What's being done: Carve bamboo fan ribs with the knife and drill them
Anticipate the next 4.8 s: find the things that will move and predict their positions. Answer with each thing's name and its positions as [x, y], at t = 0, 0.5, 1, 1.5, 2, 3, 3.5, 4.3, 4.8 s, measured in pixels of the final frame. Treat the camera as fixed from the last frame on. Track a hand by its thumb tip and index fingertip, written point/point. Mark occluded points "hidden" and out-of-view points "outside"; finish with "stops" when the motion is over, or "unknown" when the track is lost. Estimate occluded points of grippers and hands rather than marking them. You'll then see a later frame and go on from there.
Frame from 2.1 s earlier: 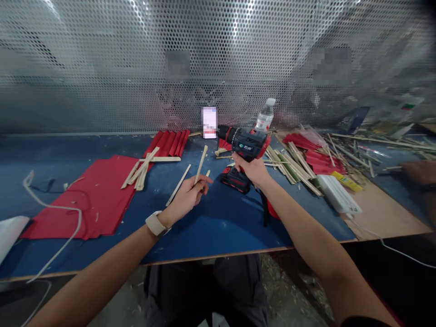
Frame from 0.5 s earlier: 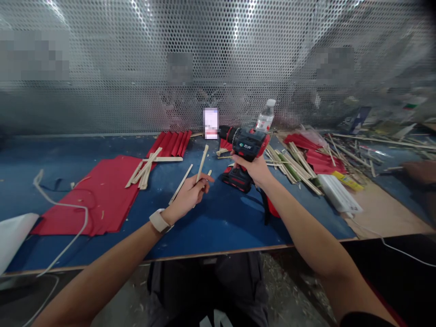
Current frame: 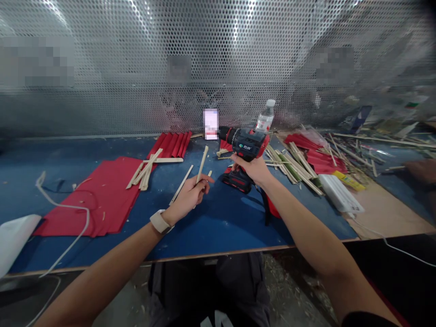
red-handled knife: [272, 208] [272, 208] [272, 208] [272, 208] [272, 208] [272, 208] [272, 208] [269, 198] [233, 165]
left hand: [208, 180]/[213, 182] [208, 180]/[212, 182] [208, 181]/[212, 182] [208, 180]/[213, 182] [208, 180]/[213, 182] [206, 178]/[212, 181] [205, 179]/[212, 181] [203, 173]/[207, 177] [200, 168]/[202, 178]

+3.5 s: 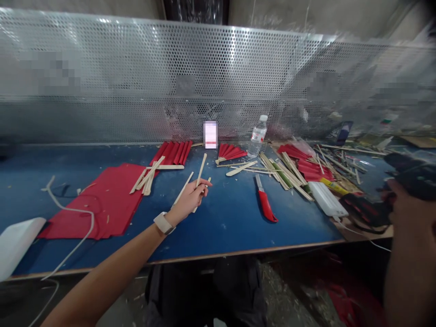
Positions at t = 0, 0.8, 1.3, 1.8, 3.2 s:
flat bamboo strip: [200, 174] [196, 174] [199, 172] [203, 182] [210, 185]
red-handled knife: [264, 200] [264, 202] [232, 172] [219, 173] [222, 172]
left hand: [205, 184]/[211, 186] [204, 179]/[207, 183] [201, 174]/[203, 183] [201, 185]/[204, 195] [201, 192]/[207, 182]

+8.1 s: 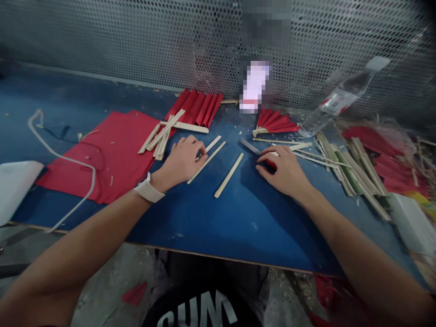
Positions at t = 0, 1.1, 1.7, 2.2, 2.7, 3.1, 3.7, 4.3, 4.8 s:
flat bamboo strip: [206, 149] [211, 157] [230, 174] [225, 166] [224, 155] stops
left hand: [206, 155]/[202, 157] [206, 157]/[203, 161] [220, 172]/[220, 175] [220, 165]/[218, 157] [220, 155]/[216, 147] [222, 150]/[223, 149] stops
right hand: [258, 166]/[258, 164] [257, 167]/[257, 165] [253, 173]/[250, 167] stops

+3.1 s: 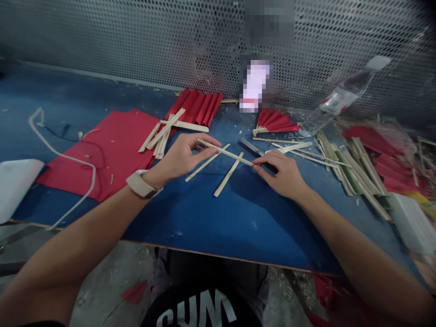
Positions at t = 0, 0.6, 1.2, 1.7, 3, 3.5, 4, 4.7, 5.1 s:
flat bamboo strip: [225, 152] [225, 151] [225, 151] [225, 151] [191, 153] [216, 152] stops
red-handled knife: [260, 153] [260, 153] [260, 153] [260, 153] [260, 153] [260, 153] [272, 157] [271, 160] [273, 168]
left hand: [222, 149]/[223, 148] [222, 149]/[223, 149] [221, 148]/[222, 149] [221, 148]/[222, 150] [199, 126]/[203, 141] [203, 149]/[219, 154] [203, 159]/[222, 165] [205, 166]/[205, 173] [205, 168]/[202, 173]
right hand: [256, 165]/[253, 166] [254, 166]/[253, 167] [253, 167]/[252, 168] [253, 167]/[251, 168] [253, 167]/[251, 167] [273, 150]/[275, 157] [261, 160]/[265, 156] [261, 161]/[265, 159] [265, 145]/[262, 140]

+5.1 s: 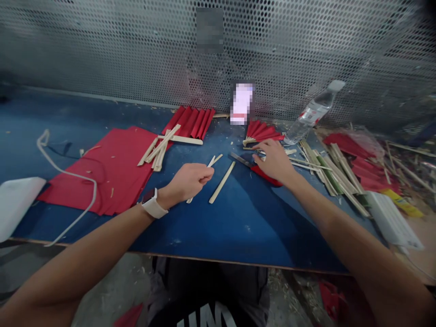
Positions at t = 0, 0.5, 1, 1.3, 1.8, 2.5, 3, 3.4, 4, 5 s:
red folding fan with bamboo ribs: [262, 133] [248, 126] [226, 146] [223, 138] [226, 141] [220, 140] [228, 134] [236, 128] [236, 126] [235, 132]
left hand: [200, 177]/[197, 183] [202, 176]/[200, 183] [221, 174]/[226, 167] [224, 174]/[226, 165] [228, 184]/[230, 180] [228, 188]/[229, 176] [229, 193]/[231, 179] [230, 191]/[226, 183] [230, 191]/[227, 183] [233, 194]/[234, 175]
right hand: [254, 154]/[252, 149] [246, 139]/[240, 136] [226, 191]/[216, 189] [229, 183]/[235, 182] [226, 183]/[230, 180] [226, 184]/[232, 184] [230, 183]/[233, 183] [232, 184]/[234, 182] [231, 185]/[233, 181] [226, 189]/[232, 182]

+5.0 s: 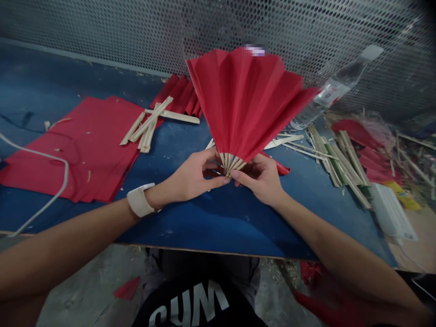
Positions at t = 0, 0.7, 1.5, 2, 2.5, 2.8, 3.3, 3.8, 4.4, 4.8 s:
red folding fan with bamboo ribs: [243, 103] [243, 109] [258, 97] [251, 99] [239, 103] [236, 108] [236, 105] [241, 100] [241, 105] [246, 107]
left hand: [235, 183]/[236, 161] [234, 172]/[233, 171] [234, 179]/[228, 177] [234, 172]/[226, 180] [232, 182]/[225, 182] [231, 180]/[224, 182] [230, 180]/[228, 182] [231, 177]/[227, 182] [237, 174]/[232, 175] [240, 177]/[232, 179]
right hand: [227, 177]/[233, 169] [232, 173]/[236, 165] [232, 170]/[236, 164] [233, 168]/[234, 165] [234, 168]/[233, 166] [232, 169]/[233, 166] [232, 169]/[232, 166] [227, 176]/[229, 163] [230, 172]/[229, 168] [236, 170]/[232, 171]

